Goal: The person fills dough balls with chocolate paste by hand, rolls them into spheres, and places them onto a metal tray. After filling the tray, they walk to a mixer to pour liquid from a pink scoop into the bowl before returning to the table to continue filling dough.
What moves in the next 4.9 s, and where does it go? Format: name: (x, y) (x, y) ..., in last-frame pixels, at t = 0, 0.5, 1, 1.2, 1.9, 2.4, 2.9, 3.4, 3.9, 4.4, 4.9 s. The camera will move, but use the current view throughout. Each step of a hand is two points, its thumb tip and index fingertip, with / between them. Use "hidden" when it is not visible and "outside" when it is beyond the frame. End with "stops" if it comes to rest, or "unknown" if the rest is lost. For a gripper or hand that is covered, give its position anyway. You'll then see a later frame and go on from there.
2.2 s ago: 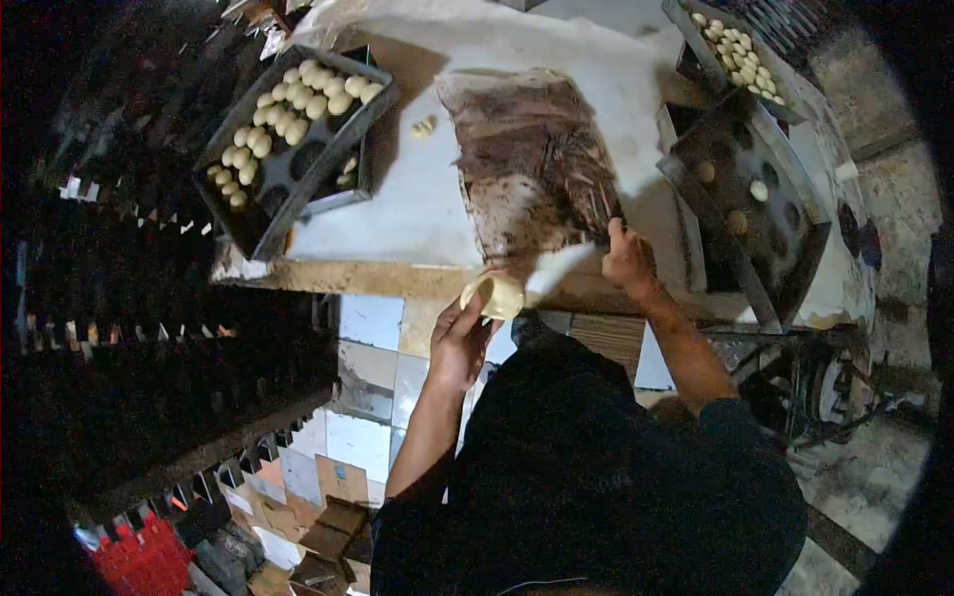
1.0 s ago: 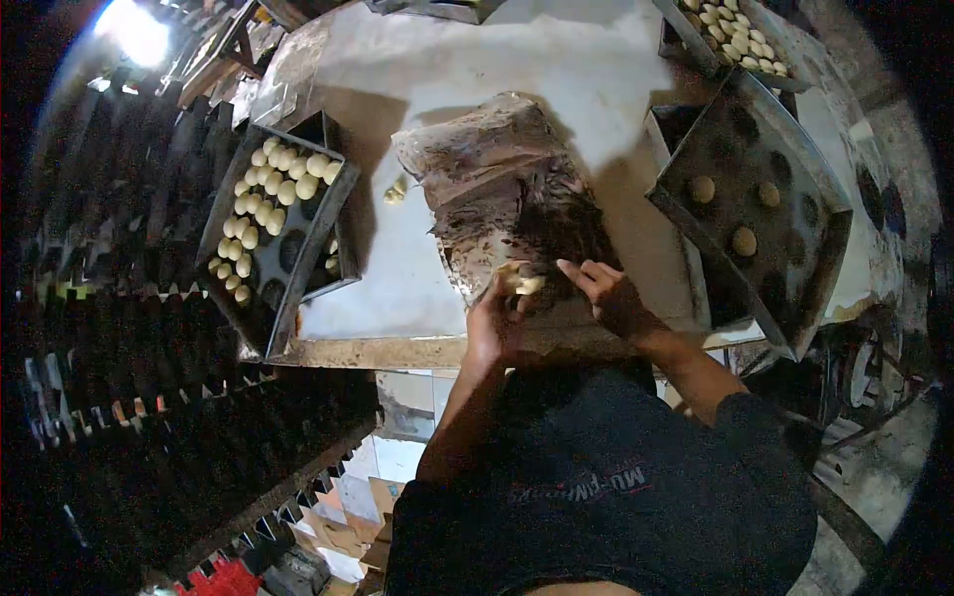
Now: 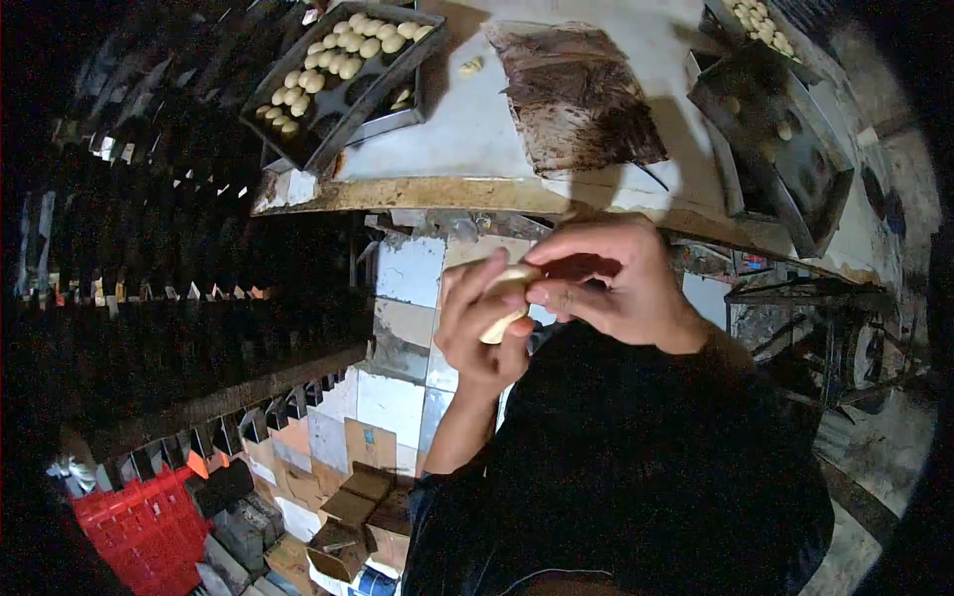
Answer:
dark-handled spoon: (648, 173) (648, 173) (648, 173) (648, 173) (648, 173) (648, 173) (648, 173) (648, 173) (648, 173) (627, 145) (593, 103)
pale dough ball: (505, 302) (694, 190) (769, 164) (733, 170) (785, 171) (809, 174) stops
pale dough ball: (370, 48) (370, 48) (370, 48) (370, 48) (370, 48) (391, 44) (703, 86) (744, 128) (562, 232) (511, 147) (527, 97)
left hand: (532, 317)/(516, 279) (730, 175)/(738, 172) (836, 171)/(821, 125) (780, 178)/(765, 154) (693, 112)/(683, 100) (398, 35)/(382, 45) (709, 98)/(687, 39) (753, 131)/(727, 94) (548, 223)/(567, 220) (500, 141)/(516, 136) (519, 88)/(526, 87)
right hand: (535, 298)/(536, 258) (754, 176)/(757, 148) (817, 148)/(815, 129) (825, 157)/(823, 140) (805, 171)/(810, 154) (736, 109)/(736, 104) (709, 88)/(698, 85) (740, 119)/(728, 110) (575, 191)/(562, 193) (642, 148)/(635, 133) (608, 110)/(605, 101)

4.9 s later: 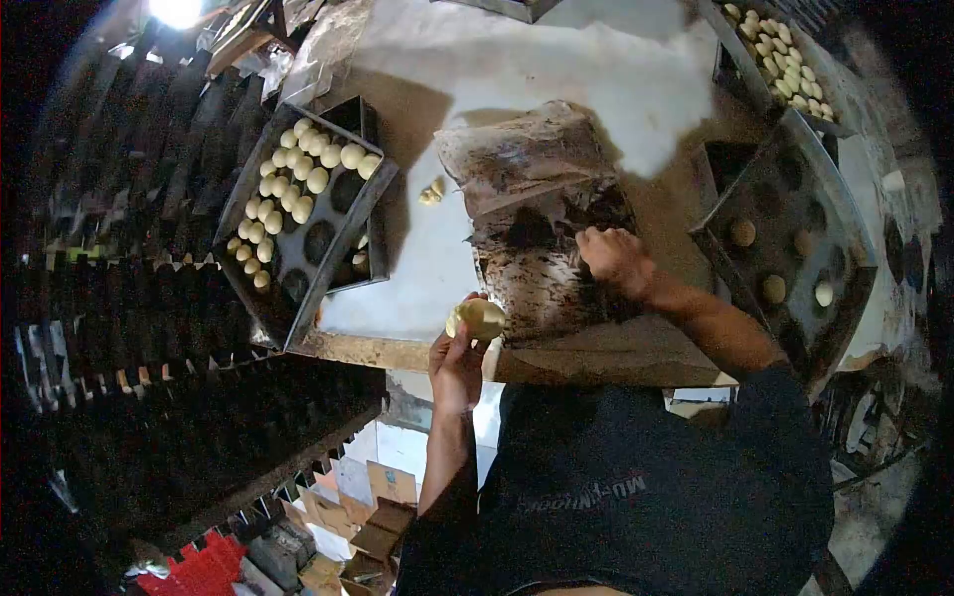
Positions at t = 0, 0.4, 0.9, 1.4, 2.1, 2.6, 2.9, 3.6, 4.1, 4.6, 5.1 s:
dark-handled spoon: (574, 234) (578, 262) (598, 313) (628, 324) (628, 324) (628, 324) (628, 324) (628, 324) (628, 324) hidden hidden
pale dough ball: (475, 319) (528, 282) (501, 320) (414, 503) (524, 547) (792, 441) (759, 356) (791, 337) stops
pale dough ball: (317, 180) (317, 180) (317, 180) (317, 180) (317, 180) (317, 180) (317, 180) (320, 179) (322, 177) (623, 296) (663, 388)
left hand: (461, 324)/(474, 301) (509, 281)/(521, 272) (476, 326)/(497, 303) (428, 536)/(389, 480) (537, 568)/(533, 518) (808, 469)/(810, 417) (790, 371)/(788, 350) (694, 343)/(702, 320) (318, 174)/(307, 185) (630, 331)/(597, 248) (685, 409)/(673, 359)
right hand: (589, 255)/(587, 238) (598, 273)/(582, 257) (604, 324)/(597, 300) (429, 523)/(423, 520) (538, 561)/(545, 561) (784, 463)/(810, 453) (813, 398)/(821, 380) (785, 346)/(792, 331) (764, 305)/(769, 296) (635, 318)/(631, 287) (693, 398)/(690, 380)

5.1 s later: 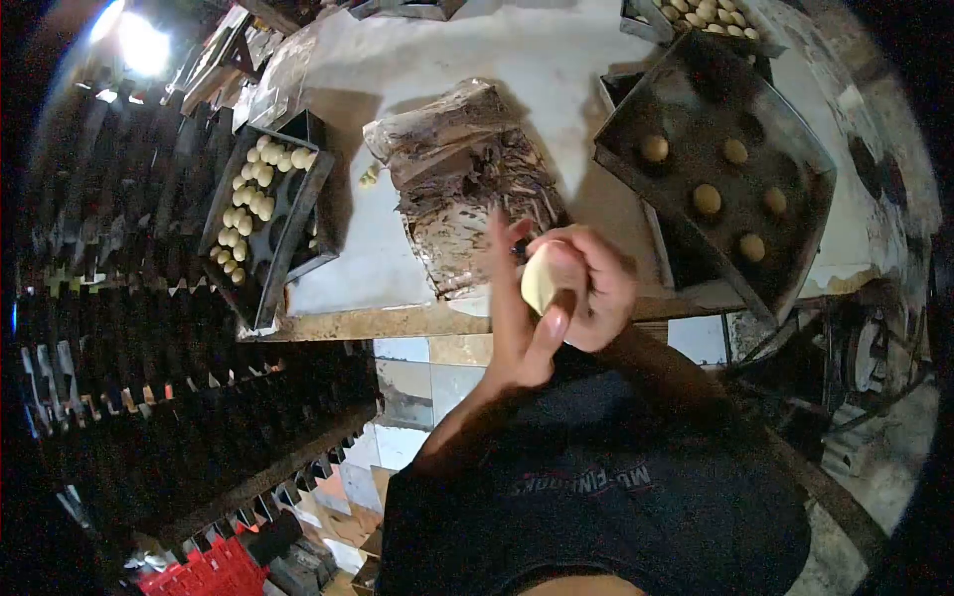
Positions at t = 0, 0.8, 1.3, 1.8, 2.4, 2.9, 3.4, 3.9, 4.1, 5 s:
dark-handled spoon: hidden (559, 260) (501, 182) (483, 204) (484, 206) (549, 248) (560, 267) stops
pale dough ball: (544, 279) (428, 371) (381, 293) (401, 257) (426, 236) (431, 251) (340, 360) (335, 457) (371, 433) (651, 175)
left hand: (546, 279)/(524, 233) (399, 377)/(421, 361) (367, 298)/(378, 277) (389, 257)/(394, 241) (406, 237)/(423, 228) (399, 252)/(424, 232) (362, 382)/(327, 348) (351, 467)/(331, 448) (405, 422)/(341, 397) (690, 168)/(672, 168)
right hand: (544, 259)/(532, 240) (565, 263)/(561, 254) (505, 202)/(498, 196) (494, 210)/(492, 208) (493, 203)/(480, 192) (542, 257)/(531, 230) (345, 382)/(341, 364) (342, 469)/(324, 443) (373, 453)/(354, 431) (718, 183)/(716, 161)

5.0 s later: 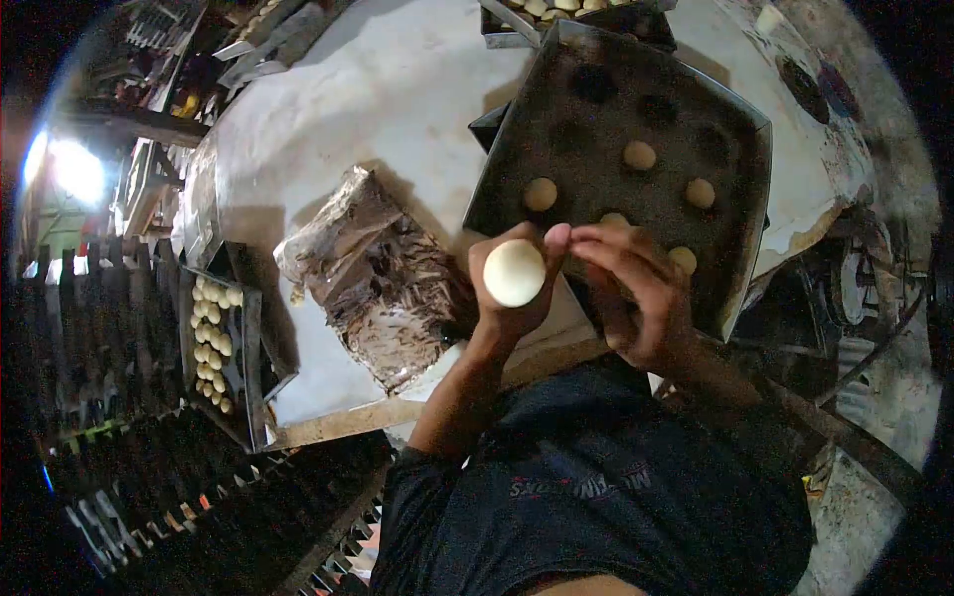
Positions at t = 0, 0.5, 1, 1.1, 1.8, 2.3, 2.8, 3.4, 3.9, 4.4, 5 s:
dark-handled spoon: (482, 343) (482, 343) (482, 343) (482, 343) (482, 343) (482, 343) (482, 343) (410, 325) (397, 302) (410, 337) (452, 389)
pale dough ball: (514, 273) (560, 117) (570, 128) stops
pale dough ball: (224, 344) (224, 344) (224, 344) (224, 345) (385, 302) (411, 405) (404, 484) (352, 446) (344, 382) (388, 350) (343, 459)
left hand: (557, 249)/(537, 255) (523, 274)/(505, 234) (245, 371)/(244, 370) (220, 358)/(224, 365) (351, 384)/(290, 327) (389, 457)/(378, 410) (367, 520)/(385, 505) (323, 472)/(333, 450) (312, 396)/(319, 374) (347, 371)/(365, 358) (324, 508)/(312, 478)
right hand: (575, 288)/(567, 262) (560, 127)/(555, 106) (504, 196)/(501, 161) (466, 260)/(463, 231) (354, 367)/(339, 317) (377, 436)/(368, 423) (370, 490)/(373, 481) (434, 337)/(423, 322) (406, 303)/(410, 295) (438, 343)/(419, 331) (335, 495)/(332, 482)

